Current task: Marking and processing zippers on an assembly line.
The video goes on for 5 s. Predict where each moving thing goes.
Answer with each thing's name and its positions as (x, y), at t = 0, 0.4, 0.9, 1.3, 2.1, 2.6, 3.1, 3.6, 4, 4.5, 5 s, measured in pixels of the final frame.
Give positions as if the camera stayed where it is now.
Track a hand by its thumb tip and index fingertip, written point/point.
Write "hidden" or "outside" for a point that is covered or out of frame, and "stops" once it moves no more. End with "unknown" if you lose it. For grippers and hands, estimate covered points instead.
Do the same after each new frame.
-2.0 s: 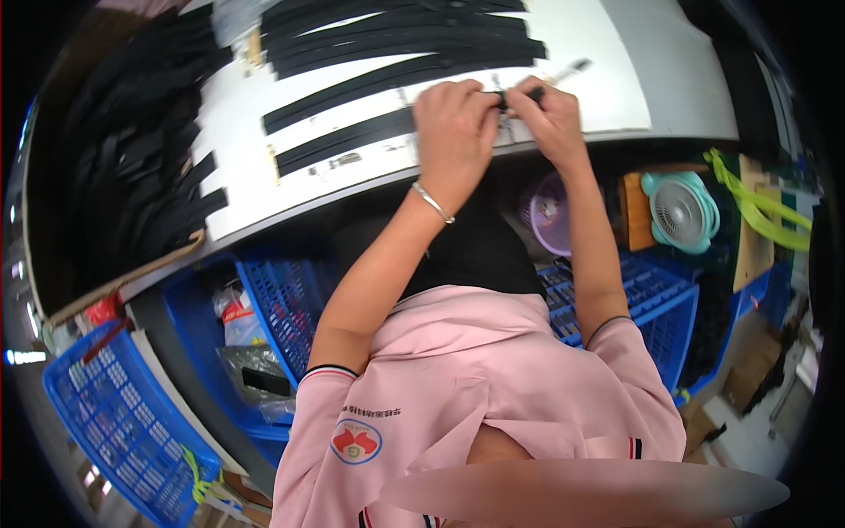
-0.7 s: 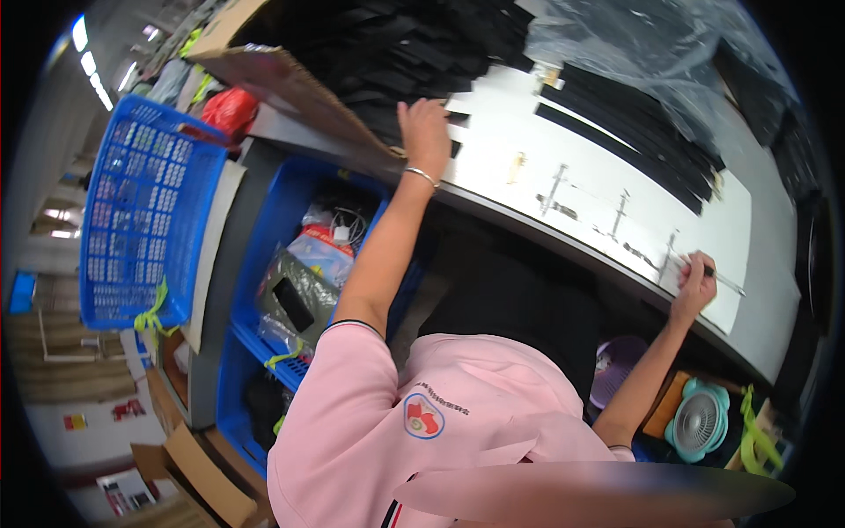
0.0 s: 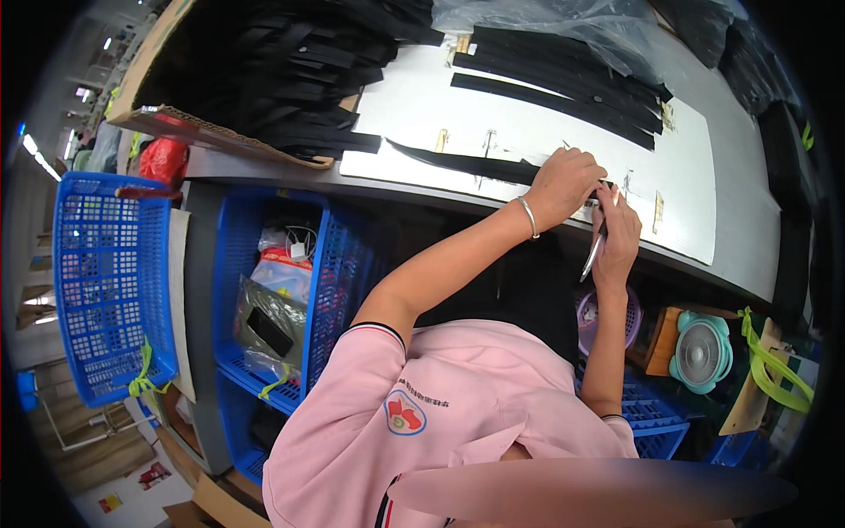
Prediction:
clear pen with black grip: (598, 238) (638, 264) (649, 256) (567, 162) (542, 155) (533, 157) (610, 180) (599, 177) (600, 173) (595, 181) (660, 202)
black zipper: (495, 168) (550, 175) (553, 177) (552, 175) (550, 174) (562, 180) (546, 177) (553, 178) (554, 176) (552, 180) (566, 184)
left hand: (595, 186)/(602, 177) (536, 192)/(544, 170) (487, 194)/(469, 154) (486, 194)/(469, 153) (488, 193)/(478, 157) (486, 192)/(478, 157) (481, 192)/(477, 157) (552, 190)/(553, 175) (553, 184)/(553, 178) (548, 187)/(548, 182) (569, 192)/(571, 184)
right hand: (598, 211)/(603, 192) (639, 232)/(649, 213) (647, 227)/(651, 209) (526, 148)/(522, 146) (502, 148)/(505, 155) (498, 163)/(498, 167) (576, 166)/(574, 170) (571, 173)/(566, 168) (567, 170)/(566, 178) (563, 178)/(565, 185) (632, 186)/(624, 193)

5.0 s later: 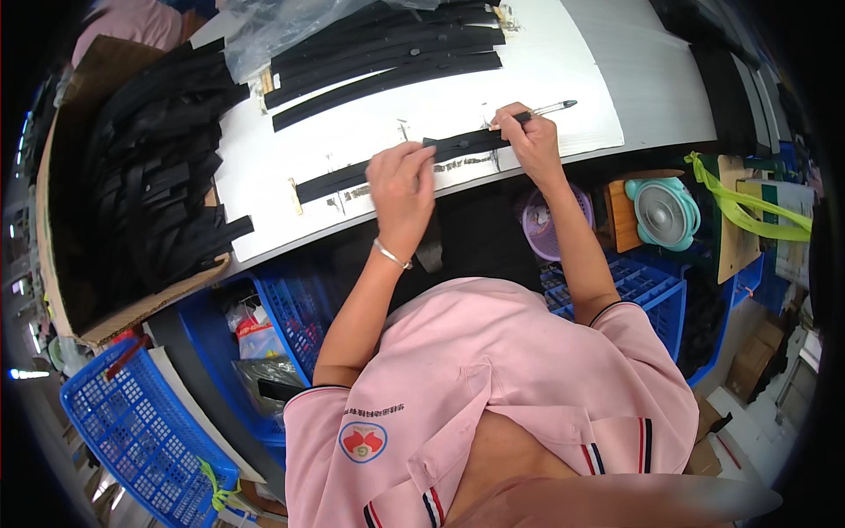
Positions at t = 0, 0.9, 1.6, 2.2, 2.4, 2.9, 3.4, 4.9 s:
clear pen with black grip: (535, 114) (514, 117) (560, 121) (553, 118) (548, 116) (524, 148) (539, 180) (381, 157)
black zipper: (428, 150) (413, 153) (401, 100) stops
black zipper: (222, 238) (222, 238) (222, 238) (222, 238) (221, 243) (331, 188) (402, 163) (382, 172)
left hand: (431, 161)/(429, 153) (480, 144)/(479, 136) (402, 118)/(402, 84) (239, 235)/(237, 218) (236, 240)/(236, 224) (410, 167)/(424, 142) (404, 190)/(390, 160) (368, 204)/(337, 179)
right hand: (497, 115)/(493, 123) (487, 126)/(489, 132) (522, 112)/(514, 115) (516, 109)/(508, 112) (514, 108)/(507, 111) (490, 129)/(489, 108) (522, 160)/(521, 131) (356, 165)/(352, 162)

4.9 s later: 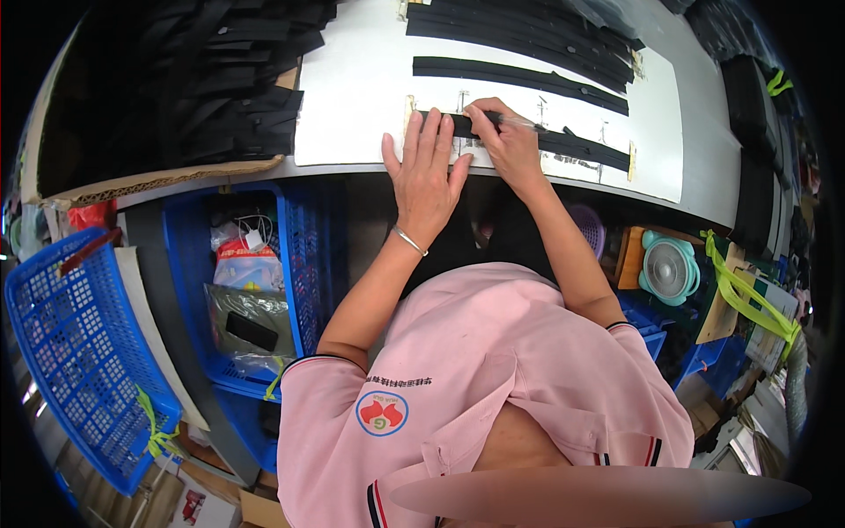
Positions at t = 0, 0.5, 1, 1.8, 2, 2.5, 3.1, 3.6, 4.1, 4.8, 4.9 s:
clear pen with black grip: (502, 120) (498, 123) (580, 140) (575, 143) (572, 142) (633, 153) (622, 152) (620, 150) (640, 171) stops
black zipper: (526, 136) (535, 137) (528, 136) (533, 137) (534, 137) (540, 138) (542, 139) (542, 137) (525, 92) (549, 62) (549, 62)
left hand: (465, 159)/(448, 121) (462, 159)/(448, 119) (457, 159)/(440, 120) (521, 167)/(523, 140) (521, 168)/(526, 140) (512, 164)/(519, 138) (584, 156)/(587, 150) (583, 154)/(587, 148) (583, 123)/(588, 120) outside outside
right hand: (473, 116)/(469, 112) (467, 130)/(466, 128) (552, 125)/(546, 129) (547, 131)/(543, 136) (544, 134)/(541, 139) (613, 139)/(604, 145) (602, 139)/(596, 144) (597, 144)/(593, 150) (617, 149)/(607, 149) stops

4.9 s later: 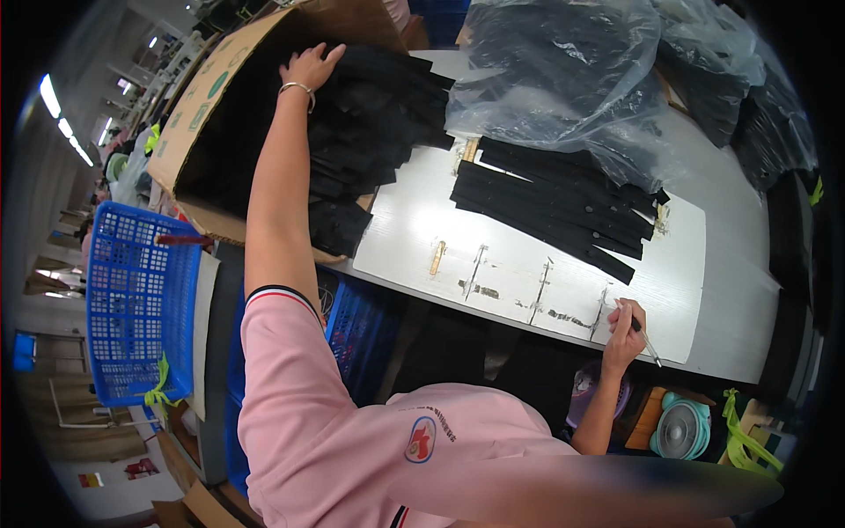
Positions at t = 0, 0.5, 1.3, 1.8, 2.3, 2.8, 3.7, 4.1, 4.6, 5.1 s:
clear pen with black grip: (640, 330) (640, 337) (631, 325) (626, 321) (576, 205) (520, 194) outside (557, 410) (547, 322) (437, 238)
bunch of black zippers: (359, 98) (364, 103) (343, 143) (353, 159) (359, 170) (365, 177) (378, 188) (377, 192) (368, 194) (342, 185)
left hand: (344, 50)/(323, 47) (349, 64)/(333, 57) (307, 133)/(304, 130) (309, 156)/(310, 147) (371, 149)/(365, 155) (366, 156)/(362, 147) (453, 198)/(448, 186) (442, 194)/(450, 172) (429, 190)/(440, 179) (400, 195)/(405, 173)
right hand: (626, 308)/(619, 302) (626, 311)/(621, 302) (617, 300)/(613, 295) (613, 298)/(611, 291) (560, 233)/(567, 210) (505, 226)/(507, 196) outside (527, 426)/(534, 390) (515, 308)/(522, 281) (422, 216)/(437, 191)

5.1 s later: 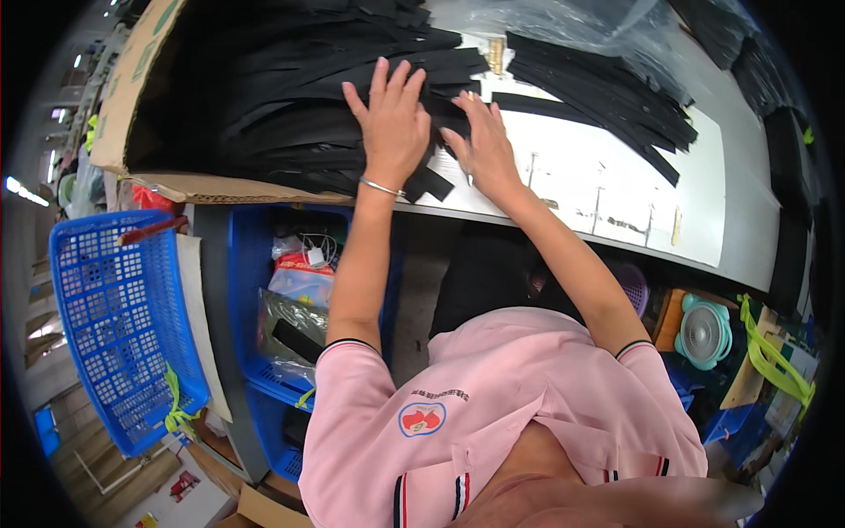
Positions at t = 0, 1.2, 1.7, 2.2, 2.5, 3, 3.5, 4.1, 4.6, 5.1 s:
clear pen with black grip: (469, 152) (633, 246) (648, 260) (648, 261) (657, 257) (572, 184) (566, 185) (557, 186) (630, 204) (622, 201)
bunch of black zippers: (357, 99) (380, 98) stops
black zipper: hidden (552, 199) (579, 207) (582, 196) (580, 199) (593, 201) stops
left hand: (419, 107)/(422, 80) (502, 186)/(511, 153) (538, 231)/(537, 192) (538, 216)/(528, 168) (532, 216)/(526, 172) (536, 215)/(516, 168) (538, 216)/(518, 169) (532, 216)/(516, 170) (532, 215)/(512, 169) (582, 211)/(587, 200)
right hand: (448, 128)/(461, 99) (637, 223)/(635, 214) (647, 240)/(656, 228) (650, 240)/(659, 226) (649, 232)/(656, 217) (540, 174)/(540, 171) (536, 180)/(537, 172) (533, 189)/(533, 187) (608, 188)/(604, 194) (603, 189)/(600, 196)

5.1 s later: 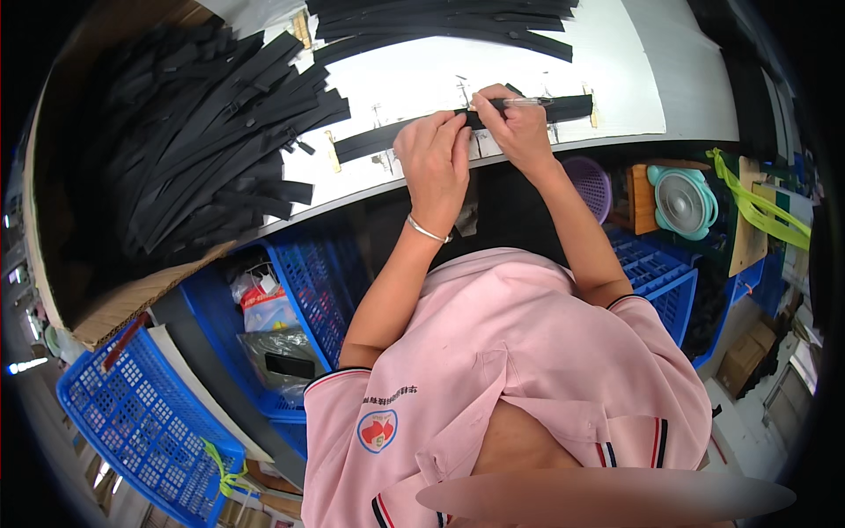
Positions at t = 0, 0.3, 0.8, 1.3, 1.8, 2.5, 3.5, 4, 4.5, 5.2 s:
clear pen with black grip: (508, 103) (511, 106) (525, 132) (561, 160) (583, 159) (579, 105) (578, 127) (547, 71) (524, 161) (593, 140)
black zipper: (467, 120) (466, 119) (473, 117) (478, 118) (473, 120) (471, 122) (453, 121) (442, 44) (452, 45) (452, 45)
black zipper: hidden hidden hidden hidden hidden hidden hidden (260, 136) (392, 122) (458, 112)
left hand: (465, 135)/(462, 121) (464, 130)/(461, 124) (460, 132)/(459, 126) (462, 130)/(463, 120) (531, 119)/(532, 111) (532, 120)/(534, 113) (331, 137)/(335, 102) (279, 115)/(276, 102) (482, 145)/(475, 103) (403, 171)/(360, 137)
right hand: (479, 100)/(481, 109) (477, 109)/(485, 117) (497, 119)/(499, 118) (555, 135)/(563, 110) (565, 124)/(573, 101) (546, 99)/(543, 96) (539, 105)/(548, 93) (516, 61)/(536, 46) (505, 142)/(511, 119) (574, 123)/(577, 102)

